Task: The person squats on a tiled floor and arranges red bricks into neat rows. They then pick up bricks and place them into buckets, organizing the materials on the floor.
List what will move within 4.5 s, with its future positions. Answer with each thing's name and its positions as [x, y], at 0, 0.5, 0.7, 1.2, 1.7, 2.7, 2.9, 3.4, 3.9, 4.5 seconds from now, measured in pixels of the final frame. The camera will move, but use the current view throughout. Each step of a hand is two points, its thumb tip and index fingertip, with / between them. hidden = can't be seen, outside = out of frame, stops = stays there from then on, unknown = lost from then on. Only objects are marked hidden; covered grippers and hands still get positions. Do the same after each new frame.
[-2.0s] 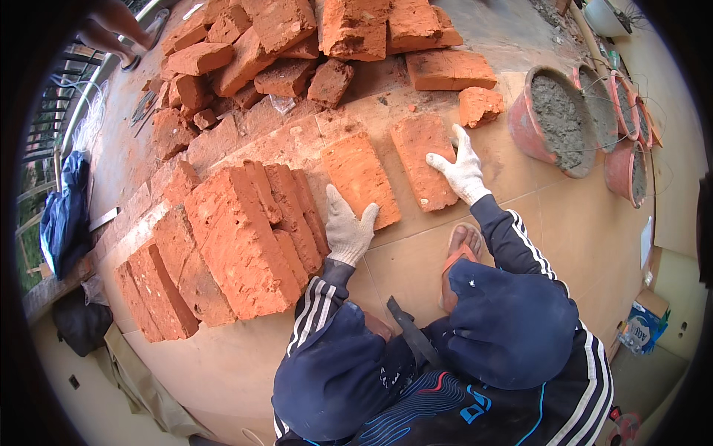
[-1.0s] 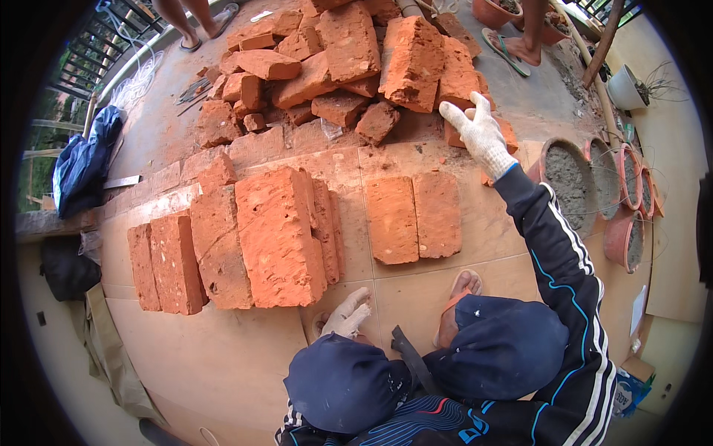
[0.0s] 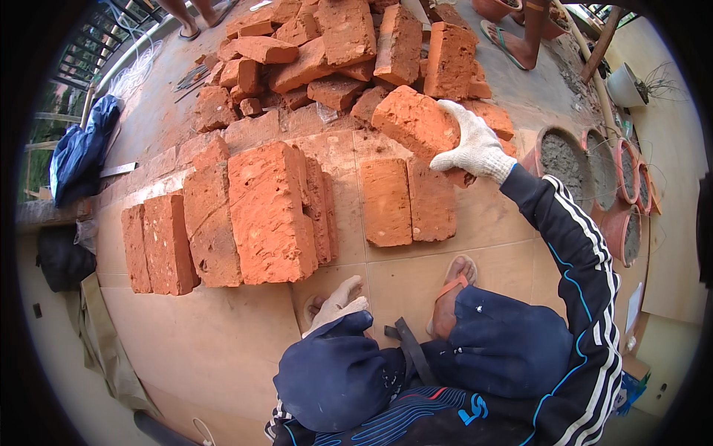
rough red brick: [421, 128] [403, 172] [415, 170] [415, 170] [415, 170] [412, 170] [410, 171] [440, 172] stops
red brick: [449, 61] [449, 61] [449, 61] [454, 57] [466, 141] [423, 220] [419, 221] [443, 223] stops
greyish red brick: [399, 45] [399, 45] [399, 45] [399, 45] [399, 45] [399, 45] [399, 45] [399, 45] [410, 38] [402, 183]
left hand: [369, 301]/[361, 279] [345, 302]/[339, 287] [346, 299]/[342, 284] [347, 282]/[344, 269] [363, 297]/[355, 277] [411, 258]/[375, 205] [406, 258]/[372, 202] [372, 304]/[352, 274] [351, 317]/[337, 299] [389, 225]/[358, 200]
right hand: [438, 163]/[446, 105] [425, 180]/[405, 137] [424, 95]/[444, 59] [437, 83]/[480, 55] [499, 182]/[484, 116] [441, 143]/[439, 139] [443, 152]/[443, 146] [440, 89]/[457, 70] [390, 57]/[429, 54] [417, 222]/[449, 174]

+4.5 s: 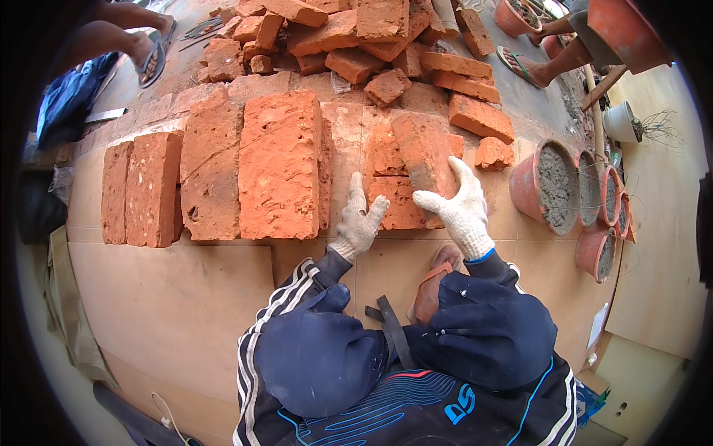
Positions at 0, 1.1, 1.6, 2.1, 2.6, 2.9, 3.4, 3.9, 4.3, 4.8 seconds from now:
greyish red brick: [426, 156] [406, 175] [417, 170] stops
teal plastic bucket: hidden [522, 62] [522, 62] [488, 40] [476, 6] [478, 44] [480, 64] [482, 58] [545, 49] [445, 333]
left hand: [388, 202]/[359, 173] [391, 184]/[365, 152] [351, 261]/[347, 236] [297, 297]/[307, 289] [403, 155]/[373, 135] [461, 91]/[459, 91] [450, 66]/[461, 91] [454, 42]/[466, 79] [560, 64]/[550, 114] [491, 386]/[449, 428]
right hand: [422, 201]/[457, 162] [457, 149]/[451, 150] [509, 171]/[512, 161] [538, 61]/[538, 69] [465, 68]/[463, 75] [454, 94]/[453, 94] [522, 210]/[517, 193] [521, 316]/[529, 299] [523, 302]/[524, 290] [578, 130]/[561, 150]

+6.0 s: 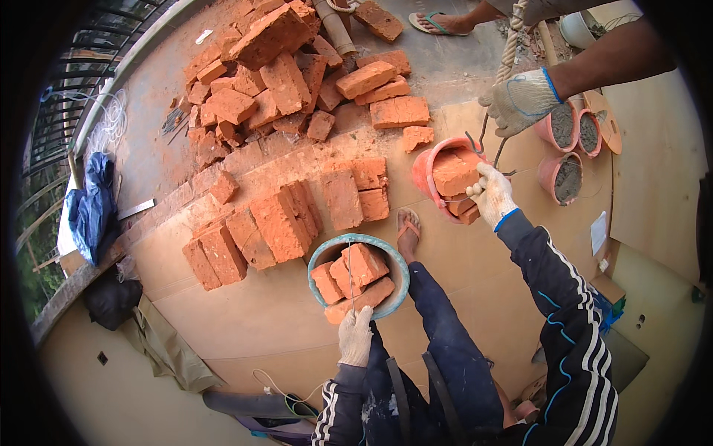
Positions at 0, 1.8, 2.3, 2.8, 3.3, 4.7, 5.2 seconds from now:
teal plastic bucket: [358, 278] [378, 267] stops
red plastic bucket: [451, 178] [448, 196] [443, 194] stops
red brick: hidden [453, 180] [453, 180] [453, 180] [463, 196] [371, 203] [362, 202]
left hand: [367, 306]/[367, 319] [407, 242]/[396, 231] [372, 304]/[350, 298] [367, 296]/[349, 300] [377, 299]/[359, 306] [457, 235]/[444, 230] [407, 203]/[398, 208]
right hand: [479, 162]/[481, 168] [457, 214]/[452, 227] [444, 221]/[442, 215] [473, 188]/[463, 159] [495, 197]/[479, 176] [405, 167]/[376, 151] [364, 164]/[361, 141]

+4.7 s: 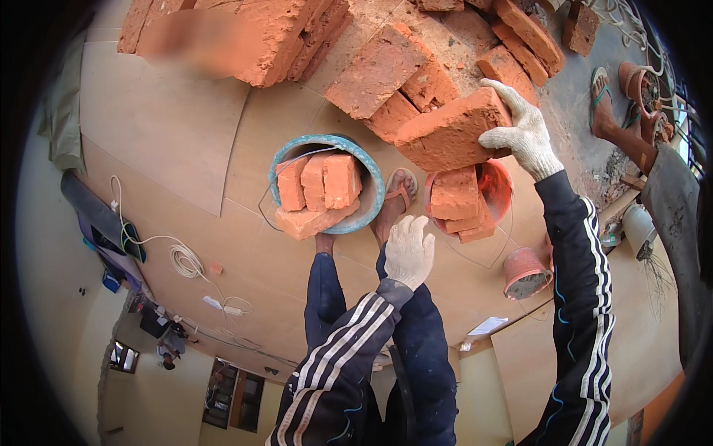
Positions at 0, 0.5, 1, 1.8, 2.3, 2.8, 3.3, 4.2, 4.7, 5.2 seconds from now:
red brick: [451, 130] [404, 106] [401, 116] [401, 116] [401, 116] [401, 116] [401, 116] hidden hidden hidden
speckled red brick: [455, 192] [455, 192] [455, 192] [472, 202] [411, 75] [417, 77] [417, 77] [417, 77] [411, 71] [409, 84]
red brick: hidden hidden hidden [450, 200] [450, 200] [450, 200] [458, 187] [364, 117] [358, 110] [370, 107]
left hand: [434, 239]/[426, 219] [427, 157]/[404, 147] [421, 205]/[407, 189] [407, 252]/[401, 236] [401, 109]/[394, 94] [412, 213]/[407, 204] [409, 263]/[405, 254] [361, 137]/[331, 126] [376, 127]/[332, 126] [375, 126]/[364, 133]
right hand: [487, 134]/[483, 85] [435, 75]/[455, 56] [452, 127]/[477, 102] [471, 243]/[490, 203] [436, 144]/[434, 80] [447, 193]/[470, 156] [459, 216]/[477, 186] [406, 149]/[432, 119] [446, 78]/[469, 80] [465, 108]/[453, 111]

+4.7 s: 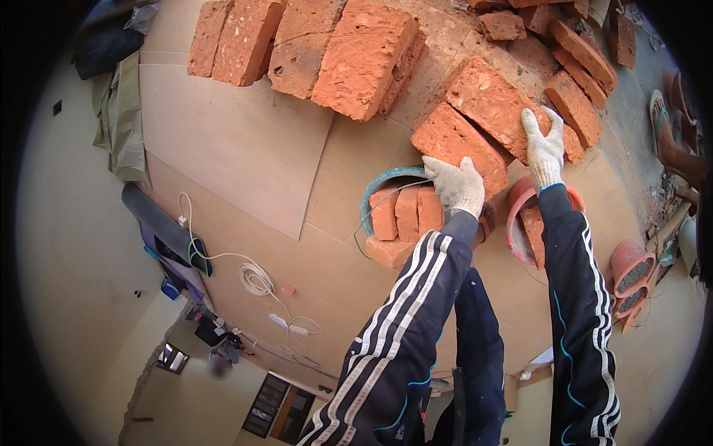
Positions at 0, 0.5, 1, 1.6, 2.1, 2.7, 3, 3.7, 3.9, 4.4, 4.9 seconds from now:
speckled red brick: [501, 108] [512, 127] [512, 127] [512, 127] [512, 127] [512, 127] [512, 127] [512, 127] [512, 127] hidden hidden
red brick: [457, 145] [470, 144] [473, 169] [473, 169] [473, 169] [473, 169] [473, 169] [473, 169] [473, 169] hidden hidden
red brick: [535, 232] [535, 232] [535, 232] [548, 224] [555, 210] [464, 107] [463, 115] stops
red brick: [430, 210] [430, 210] [430, 210] [430, 210] [430, 210] [430, 210] [439, 206] [445, 242] [476, 256] [512, 164] [510, 155]
left hand: [464, 159]/[422, 157] [463, 158]/[452, 164] [446, 238]/[440, 221] [402, 318]/[393, 303] [400, 329]/[393, 314] [392, 332]/[389, 320] [393, 330]/[390, 319] [397, 323]/[388, 307] [424, 289]/[409, 263] [465, 187]/[477, 185] [453, 185]/[456, 177]
right hand: [525, 111]/[543, 110] [542, 139]/[529, 142] [551, 191]/[559, 184] [548, 254]/[561, 222] [541, 245]/[567, 224] [431, 126]/[496, 126] [425, 217]/[472, 196] [451, 266]/[495, 225] [506, 278]/[546, 230] [548, 153]/[560, 138] [523, 159]/[558, 136]

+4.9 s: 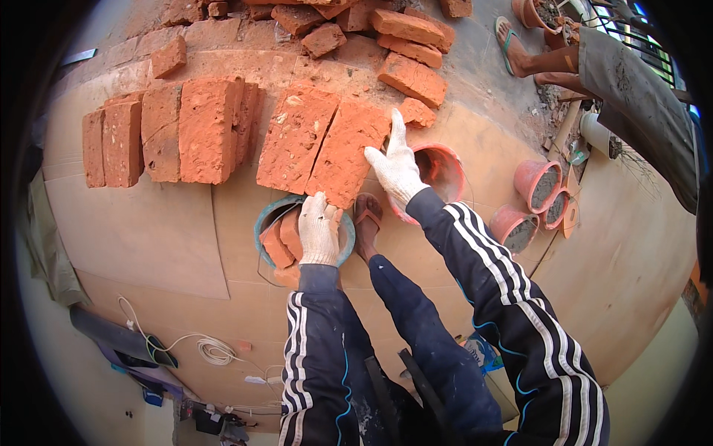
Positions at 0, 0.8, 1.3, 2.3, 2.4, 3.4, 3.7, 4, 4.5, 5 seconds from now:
teal plastic bucket: [295, 236] [295, 236] [295, 236] [285, 254] [268, 275] [75, 238] [57, 142] [71, 98] stops
left hand: [318, 197]/[320, 189] [334, 344]/[327, 340] [330, 343]/[320, 337] [305, 269]/[309, 272] [275, 290]/[283, 293] [84, 243]/[90, 254] [64, 157]/[66, 166] [80, 123]/[81, 125] [56, 160]/[58, 139] [72, 131]/[74, 94]
right hand: [367, 149]/[397, 113] [516, 225]/[513, 230] [441, 247]/[447, 231] [389, 346]/[397, 331] [417, 346]/[424, 331] [162, 331]/[178, 316] [153, 337]/[171, 332] [117, 352]/[129, 349] [56, 153]/[69, 129] [77, 100]/[92, 66]

